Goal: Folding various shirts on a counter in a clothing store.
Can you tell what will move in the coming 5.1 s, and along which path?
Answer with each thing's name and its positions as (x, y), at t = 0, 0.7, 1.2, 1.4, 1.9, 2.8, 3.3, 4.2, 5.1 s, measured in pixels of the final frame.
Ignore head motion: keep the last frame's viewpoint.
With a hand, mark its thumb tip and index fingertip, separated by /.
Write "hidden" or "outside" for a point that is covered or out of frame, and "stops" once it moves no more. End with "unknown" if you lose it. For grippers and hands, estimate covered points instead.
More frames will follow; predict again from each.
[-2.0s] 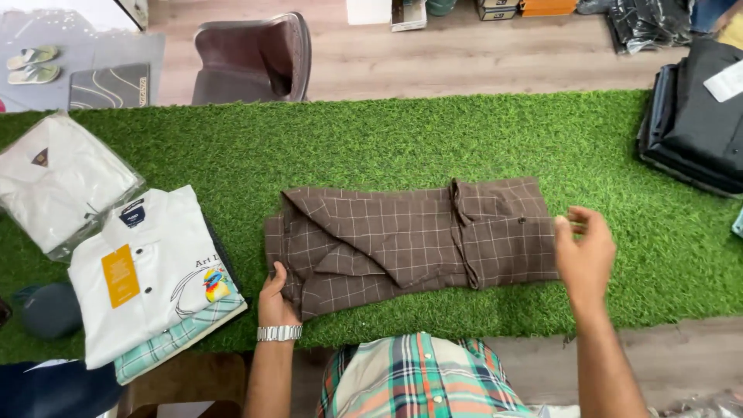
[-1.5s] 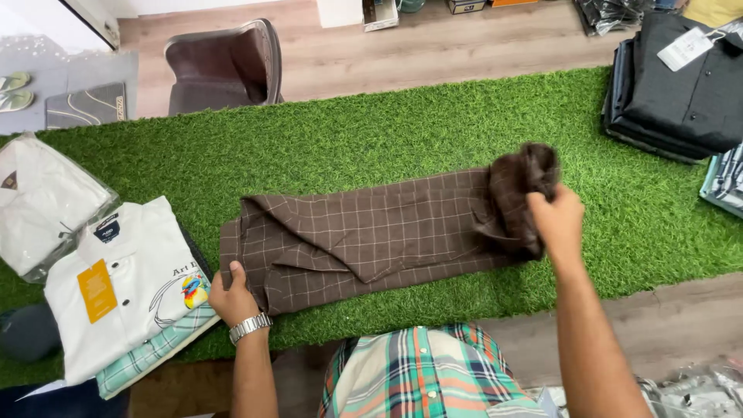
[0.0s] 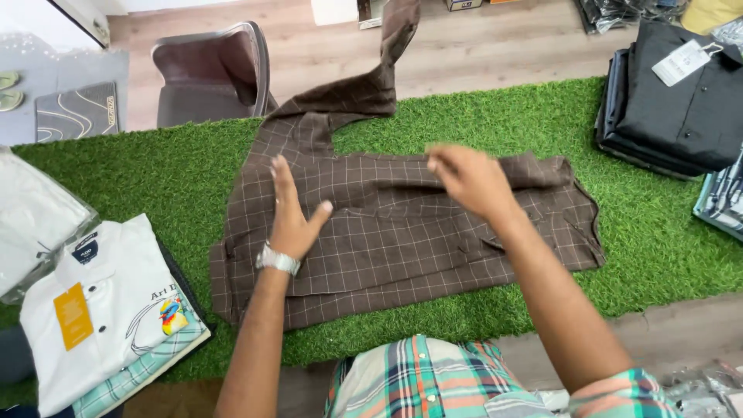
brown checked shirt: (401, 232) (406, 213) (408, 206) (404, 215) (409, 228) (416, 223) (417, 227) (428, 227) (419, 230)
left hand: (328, 203)/(275, 158) (330, 267)/(320, 219) (289, 296)/(245, 283) (318, 378)/(280, 360) (282, 398)/(281, 375) (249, 245)/(224, 252) (257, 265)/(227, 267) (358, 275)/(345, 240) (296, 360)/(268, 367)
right hand: (430, 163)/(430, 152) (511, 203)/(534, 199) (587, 206)/(569, 220) (583, 257)/(585, 257) (587, 267)/(589, 267) (555, 109)/(553, 115) (576, 218)/(606, 215) (370, 308)/(374, 263) (588, 291)/(614, 285)

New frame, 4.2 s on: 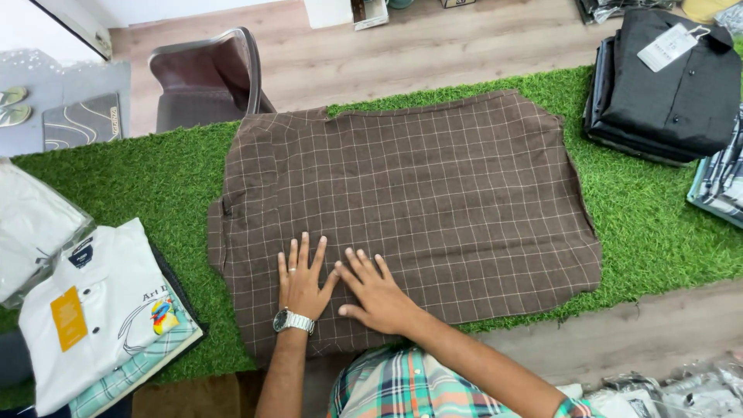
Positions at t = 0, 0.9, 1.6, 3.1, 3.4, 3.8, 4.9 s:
brown checked shirt: (404, 221) (400, 225) (412, 247) (391, 215) (398, 222) stops
left hand: (337, 270)/(323, 237) (283, 357)/(257, 365) (279, 404)/(283, 398) (272, 259)/(284, 253) (279, 263)/(297, 254) (295, 270)/(309, 259) (340, 251)/(331, 221)
right hand: (347, 302)/(349, 258) (570, 279)/(597, 273) (601, 304)/(620, 296) (391, 359)/(385, 357) (454, 328)/(454, 331) (486, 210)/(510, 182) (430, 212)/(450, 178)

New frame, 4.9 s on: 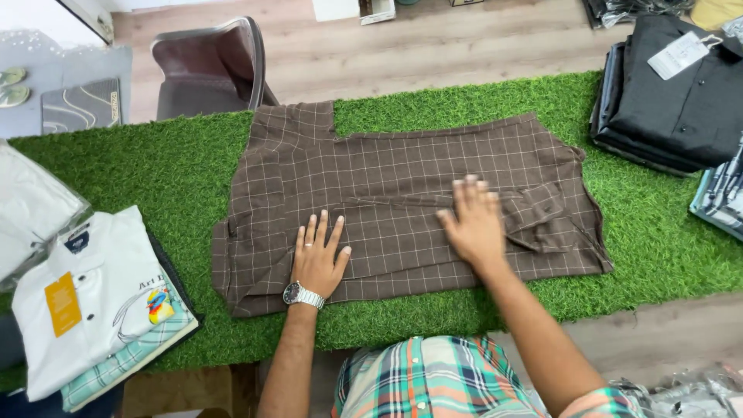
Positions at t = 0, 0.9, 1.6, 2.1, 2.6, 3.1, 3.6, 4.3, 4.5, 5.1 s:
brown checked shirt: (409, 215) (398, 214) (403, 237) (418, 237) (410, 236) (416, 239) (418, 231) (414, 238) stops
left hand: (348, 245)/(340, 215) (280, 129)/(278, 134) (270, 244)/(264, 222) (279, 247)/(287, 233) (309, 245)/(307, 240) (290, 234)/(291, 202) (316, 258)/(317, 227) (322, 242)/(323, 230) (324, 236)/(319, 208) (363, 255)/(326, 215)
right hand: (440, 211)/(461, 178) (506, 145)/(500, 135) (566, 230)/(553, 206) (379, 227)/(382, 205) (397, 226)/(409, 192) (418, 188)/(399, 188) (375, 116)/(357, 119) (586, 196)/(597, 184) (573, 214)/(587, 211) (470, 212)/(487, 183)

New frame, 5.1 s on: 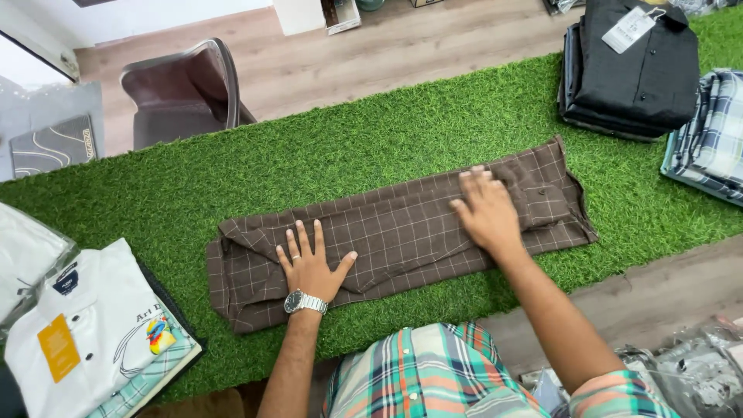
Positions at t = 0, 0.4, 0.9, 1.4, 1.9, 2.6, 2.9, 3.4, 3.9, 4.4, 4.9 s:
brown checked shirt: (403, 238) (404, 237) (370, 248) (346, 250) (349, 246) (363, 248) (330, 243) (325, 247) (324, 225) (425, 225) (430, 227)
left hand: (354, 255)/(313, 220) (356, 256)/(316, 221) (382, 239)/(393, 225) (380, 231)/(369, 220) (396, 232)/(372, 206) (366, 248)/(371, 230) (295, 248)/(283, 235) (287, 274)/(271, 271) (299, 253)/(285, 235) (380, 250)/(369, 235) (383, 261)/(376, 256)
right hand: (454, 200)/(467, 170) (526, 179)/(593, 183) (466, 214)/(489, 192) (435, 217)/(453, 191) (443, 217)/(456, 207) (434, 220)/(446, 196) (312, 271)/(310, 225) (325, 248)/(329, 210) (369, 245)/(367, 229) (465, 234)/(469, 230) (475, 245)/(477, 242)

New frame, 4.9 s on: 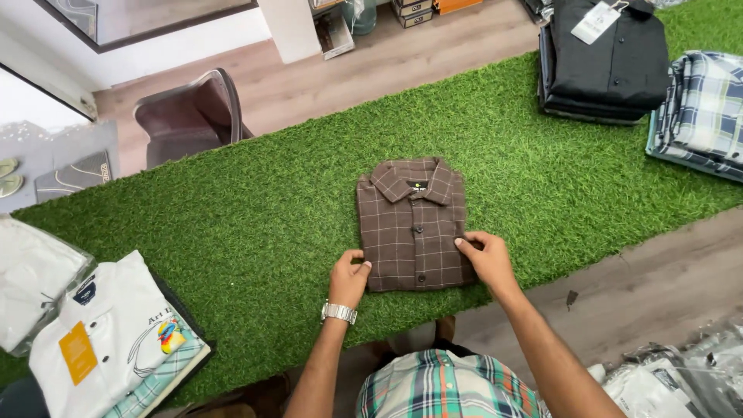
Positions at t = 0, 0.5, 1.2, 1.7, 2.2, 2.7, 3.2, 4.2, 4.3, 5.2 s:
brown checked shirt: (414, 226) (415, 228) (477, 268) outside (707, 109) (727, 104) (727, 104) hidden hidden hidden
white shirt with colorful print: (107, 338) (107, 338) (107, 338) (107, 338) (107, 338) (107, 338) (107, 338) (76, 324) (87, 318) (242, 277)
left hand: (373, 262)/(367, 258) (380, 272)/(357, 261) (442, 299)/(430, 274) (705, 177)/(697, 136) (659, 116)/(635, 104) (658, 126)/(646, 131) (503, 208)/(503, 209) (96, 340)/(93, 358) (121, 330)/(107, 344) (310, 309)/(275, 295)
right hand: (460, 241)/(463, 238) (455, 245)/(462, 234) (523, 256)/(511, 252) outside outside/(740, 124) outside (602, 200)/(596, 195) (320, 296)/(324, 292) (325, 292)/(329, 289) (279, 315)/(270, 273)

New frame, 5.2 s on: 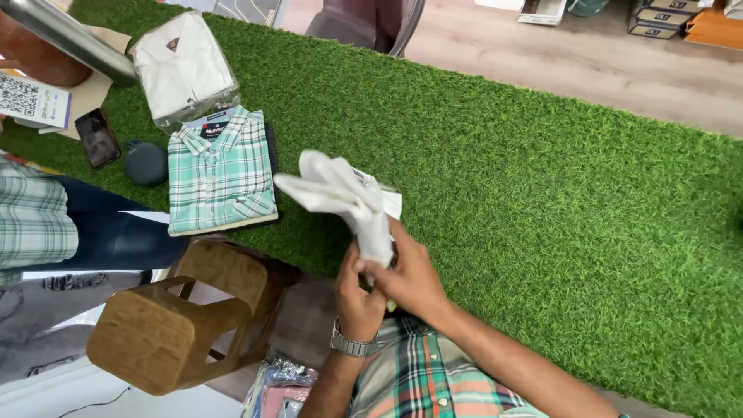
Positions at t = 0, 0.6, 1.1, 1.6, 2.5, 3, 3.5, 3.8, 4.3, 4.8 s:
white shirt with colorful print: (348, 207) (320, 195) (354, 210) (354, 203) (442, 207) (479, 221) (472, 209) (470, 176) (487, 178) (502, 158)
left hand: (383, 271)/(362, 239) (309, 246)/(321, 236) (328, 214)/(349, 212) (327, 205)/(353, 205) (313, 178)/(300, 166) (387, 184)/(364, 166) (359, 134)/(352, 133) (353, 19)/(343, 6) (393, 261)/(392, 205) (395, 175)/(412, 138)
right hand: (361, 262)/(372, 220) (380, 196)/(378, 170) (418, 229)/(422, 225) (445, 226)/(441, 219) (617, 263)/(618, 262) (609, 263)/(601, 287) (628, 256)/(643, 255) (672, 199)/(676, 193) (572, 254)/(596, 236) (578, 195)/(587, 192)

